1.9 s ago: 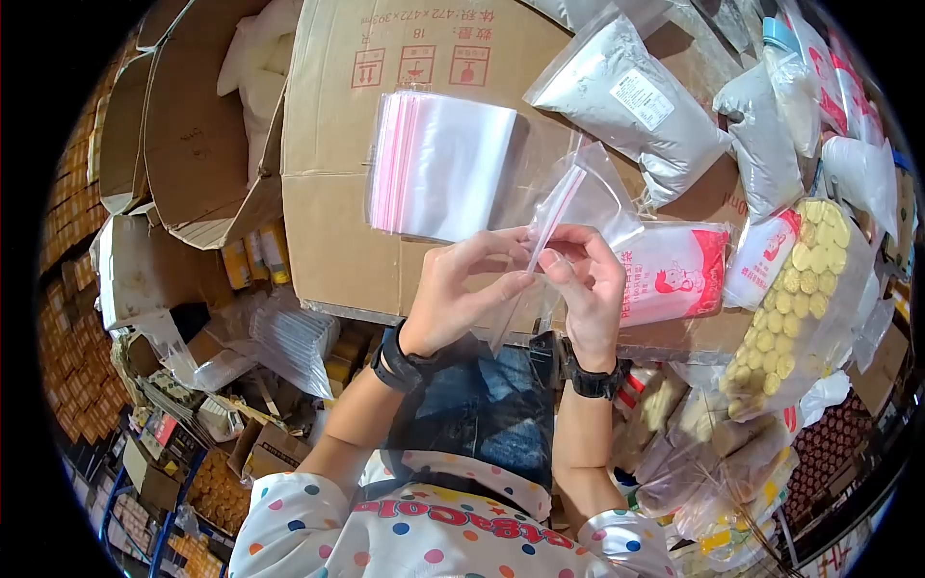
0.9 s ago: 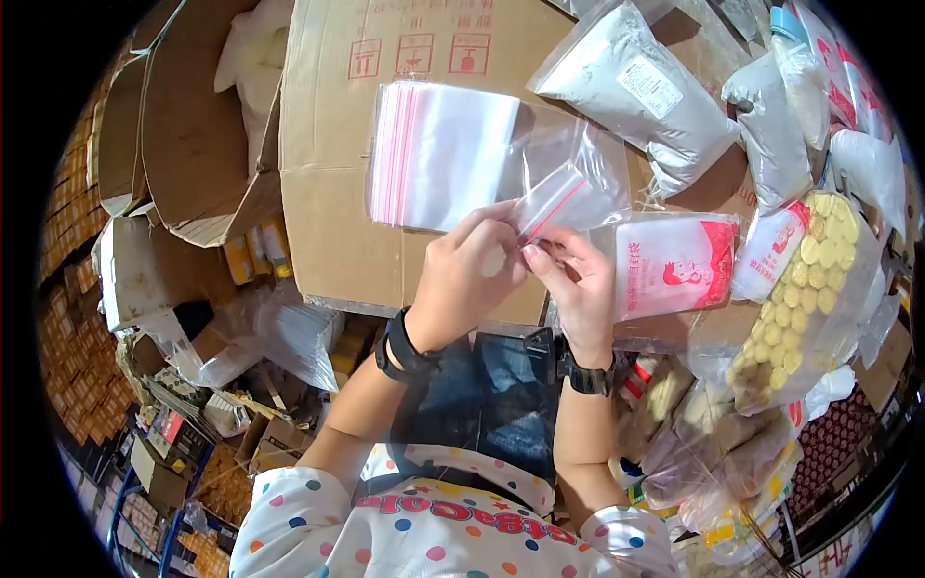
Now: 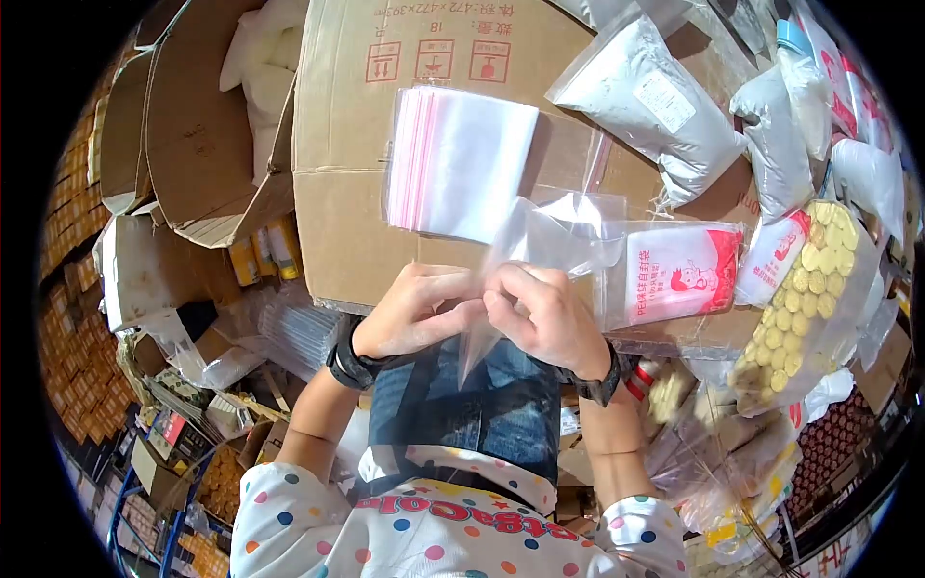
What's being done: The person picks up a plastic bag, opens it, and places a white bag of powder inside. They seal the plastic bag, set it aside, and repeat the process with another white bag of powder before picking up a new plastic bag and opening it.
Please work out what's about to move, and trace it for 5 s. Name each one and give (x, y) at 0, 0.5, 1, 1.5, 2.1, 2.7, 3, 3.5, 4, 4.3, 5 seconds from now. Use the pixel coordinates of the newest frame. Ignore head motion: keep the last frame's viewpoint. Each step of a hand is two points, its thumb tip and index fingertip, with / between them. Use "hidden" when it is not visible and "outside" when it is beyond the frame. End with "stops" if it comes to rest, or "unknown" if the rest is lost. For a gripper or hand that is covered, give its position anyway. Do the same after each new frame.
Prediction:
clear zip bag with red seal line: (535, 257) (437, 275) (327, 243) (236, 108) (378, 68) (494, 67) (472, 62) (487, 65) (487, 53) (489, 72) (503, 82)
white bag of powder with label: (652, 110) (652, 110) (652, 110) (647, 94) (668, 153) (603, 182) (607, 155) (615, 148) (617, 148) (613, 142) (623, 169)
left hand: (476, 312)/(469, 308) (400, 311)/(398, 306) (278, 229)/(266, 231) (195, 144)/(206, 115) (428, 132)/(450, 99) (540, 140)/(546, 122) (547, 137)/(557, 126) (552, 180)/(554, 162) (546, 128)/(535, 123) (552, 152)/(545, 145) (572, 167)/(572, 150)
right hand: (486, 298)/(499, 297) (405, 296)/(422, 303) (388, 243)/(404, 262) (668, 111)/(672, 61) (654, 141)/(703, 92) (624, 189)/(576, 146) (587, 191)/(583, 119) (579, 139)/(612, 93) (590, 138)/(625, 105) (569, 133)/(601, 93) (595, 82)/(590, 63)

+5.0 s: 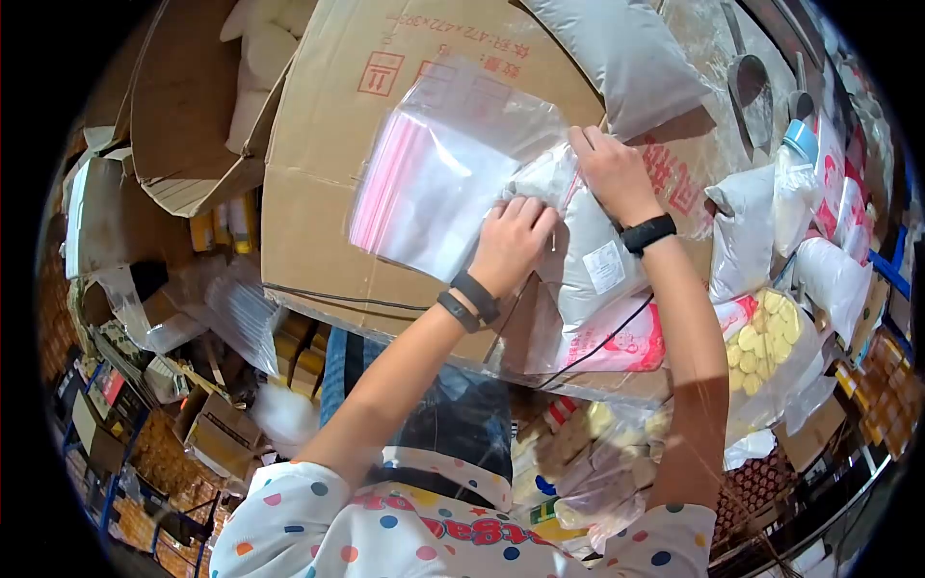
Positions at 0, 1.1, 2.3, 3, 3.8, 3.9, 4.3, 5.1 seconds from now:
clear zip bag with red seal line: (494, 130) (579, 209) (364, 365) (314, 342) (300, 358) (302, 350) (291, 394) (304, 359)
white bag of powder with label: (585, 238) (586, 285) (362, 395) (315, 357) (300, 353) (302, 345) (288, 385) (305, 355)
left hand: (537, 229)/(541, 216) (549, 232)/(566, 232) (326, 372)/(323, 370) (273, 356)/(272, 356) (262, 373)/(255, 363) (266, 342)/(263, 325) (231, 378)/(222, 372) (289, 364)/(288, 353)
right hand: (585, 152)/(586, 133) (626, 248)/(606, 245) (412, 404)/(409, 396) (367, 397)/(367, 372) (345, 405)/(351, 401) (345, 387)/(354, 383) (371, 434)/(381, 437) (326, 412)/(322, 399)

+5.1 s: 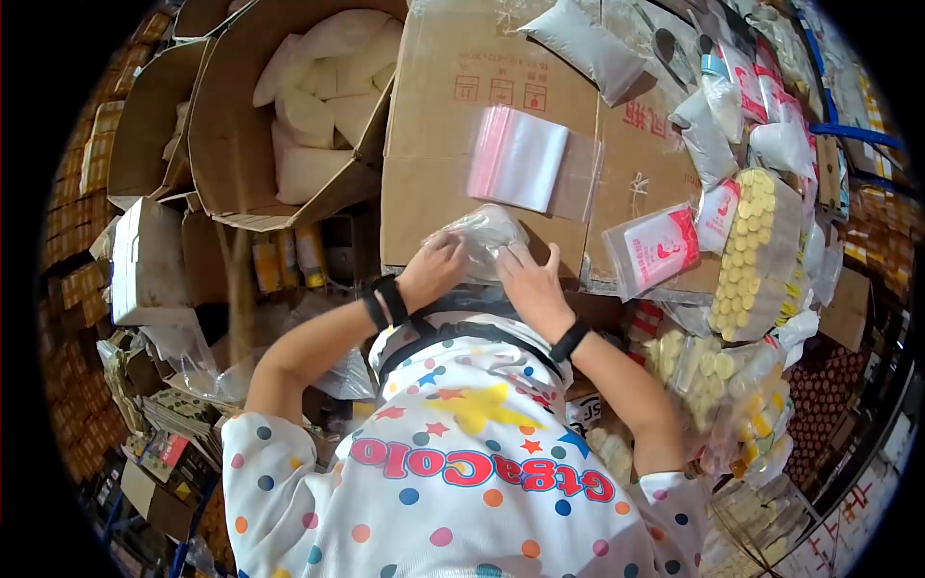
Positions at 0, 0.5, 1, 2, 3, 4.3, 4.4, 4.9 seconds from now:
clear zip bag with red seal line: (483, 241) (485, 244) (482, 245) (482, 241) (488, 244) (463, 238) (456, 239) (450, 243)
white bag of powder with label: (484, 237) (485, 240) (481, 240) (482, 236) (488, 240) (465, 238) (459, 239) (452, 241)
left hand: (459, 265)/(458, 254) (458, 264)/(457, 256) (445, 259)/(444, 258) (435, 252)/(434, 247) (432, 250)/(449, 243) (430, 237)/(432, 226) stops
right hand: (510, 273)/(506, 263) (532, 274)/(535, 274) (528, 272)/(524, 270) (518, 281)/(520, 281) (545, 271)/(545, 269) (464, 259)/(468, 254) (454, 254)/(458, 246) (450, 248)/(451, 241)

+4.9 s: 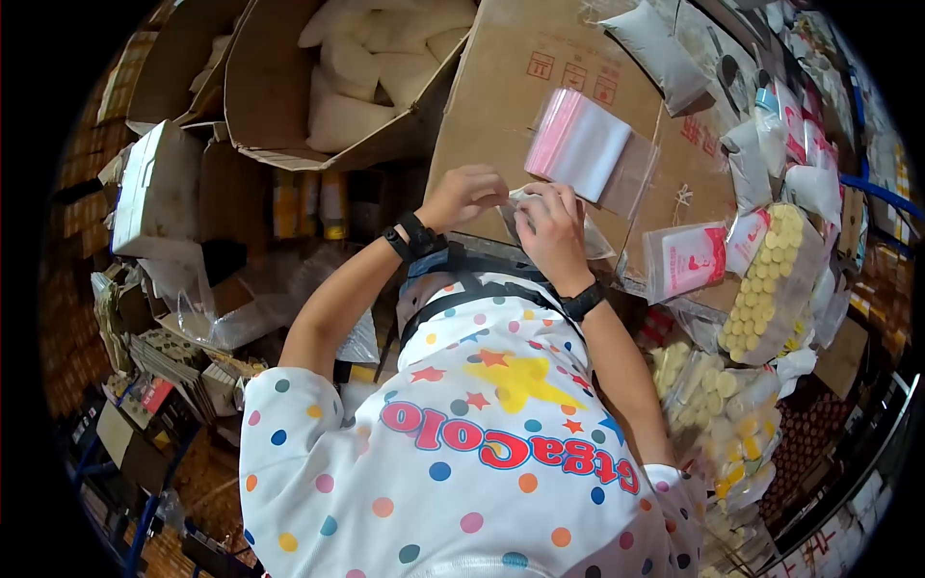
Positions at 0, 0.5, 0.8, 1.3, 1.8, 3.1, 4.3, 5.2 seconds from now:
clear zip bag with red seal line: (520, 211) (539, 220) (549, 226) (547, 227) (551, 227) (542, 223) stops
white bag of powder with label: (523, 210) (541, 217) stops
left hand: (499, 203)/(502, 196) (517, 224)/(513, 215) (495, 211)/(487, 201) (489, 197)/(487, 187) (492, 189)/(482, 181) (477, 201)/(472, 195) (485, 201)/(489, 194) (495, 212)/(495, 204)
right hand: (521, 216)/(523, 209) (545, 241)/(550, 236) (602, 258)/(612, 253) (602, 250)/(608, 246) (607, 248)/(611, 243) (597, 242)/(599, 239) (603, 240)/(604, 237) (572, 244)/(585, 218)

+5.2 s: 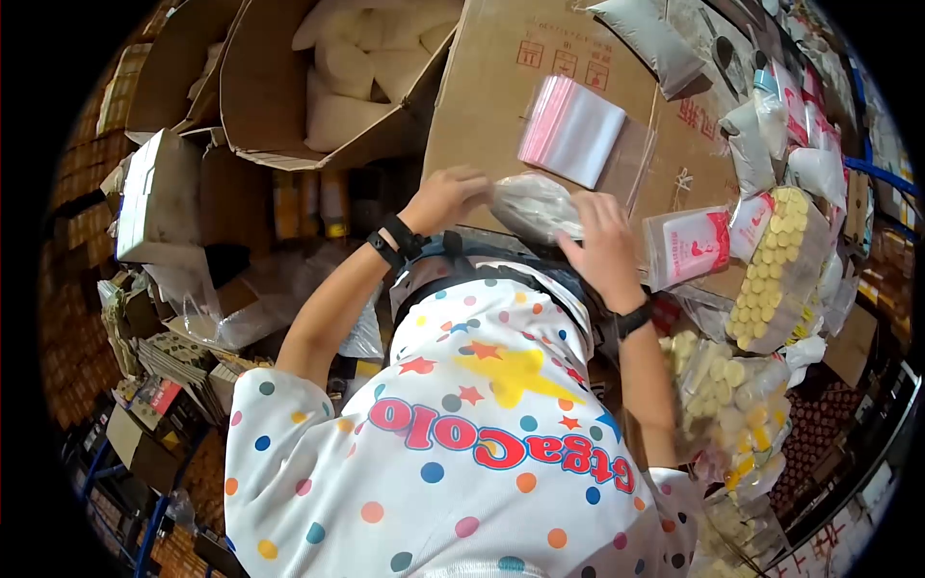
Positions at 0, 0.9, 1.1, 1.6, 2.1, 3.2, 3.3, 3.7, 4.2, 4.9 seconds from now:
clear zip bag with red seal line: (535, 208) (570, 214) (571, 215) (530, 206) (538, 211) (551, 224) (546, 223) (544, 223) (530, 216) (531, 213)
white bag of powder with label: (535, 207) (569, 207) (570, 208) (532, 205) (541, 211) (547, 228) (543, 228) (543, 227) (531, 220) (533, 214)
left hand: (484, 201)/(484, 193) (473, 190)/(471, 184) (473, 194)/(472, 186) (504, 191)/(502, 186) (515, 172)/(510, 179) (562, 217)/(567, 206) (562, 211)/(558, 203) (553, 209)/(554, 199) (512, 192)/(511, 187) (494, 184)/(496, 179)
right hand: (563, 230)/(575, 202) (486, 191)/(487, 188) (488, 192)/(487, 189) (541, 208)/(542, 202) (577, 223)/(579, 214) (580, 230)/(587, 217) (572, 228)/(576, 219) (574, 221)/(578, 219) (521, 190)/(528, 186) (528, 200)/(533, 200)

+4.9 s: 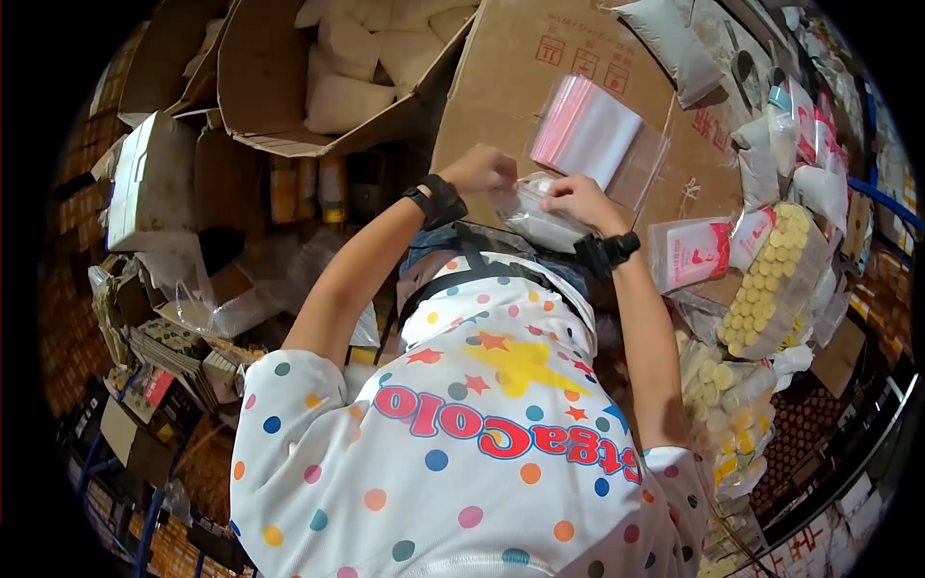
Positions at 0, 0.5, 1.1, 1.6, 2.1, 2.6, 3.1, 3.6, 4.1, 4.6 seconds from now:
clear zip bag with red seal line: (541, 214) (548, 216) (546, 223) (549, 228) (538, 209) (557, 141) outside stops
white bag of powder with label: (542, 215) (548, 213) (545, 227) (549, 231) (539, 209) (551, 150) outside stops
left hand: (509, 187)/(511, 182) (509, 188)/(510, 185) (578, 221)/(578, 212) (574, 223)/(576, 212) (474, 172)/(475, 155) (514, 52)/(531, 51) (534, 31)/(537, 27) (565, 179)/(592, 153) (597, 185)/(600, 154) (613, 177)/(630, 157)
right hand: (542, 206)/(547, 206) (613, 236)/(614, 240) (593, 226)/(595, 222) (592, 226)/(597, 224) (600, 224)/(603, 227) (662, 117)/(661, 124) (648, 61)/(651, 65) (642, 158)/(649, 158) (641, 174)/(649, 176) (640, 156)/(647, 159)

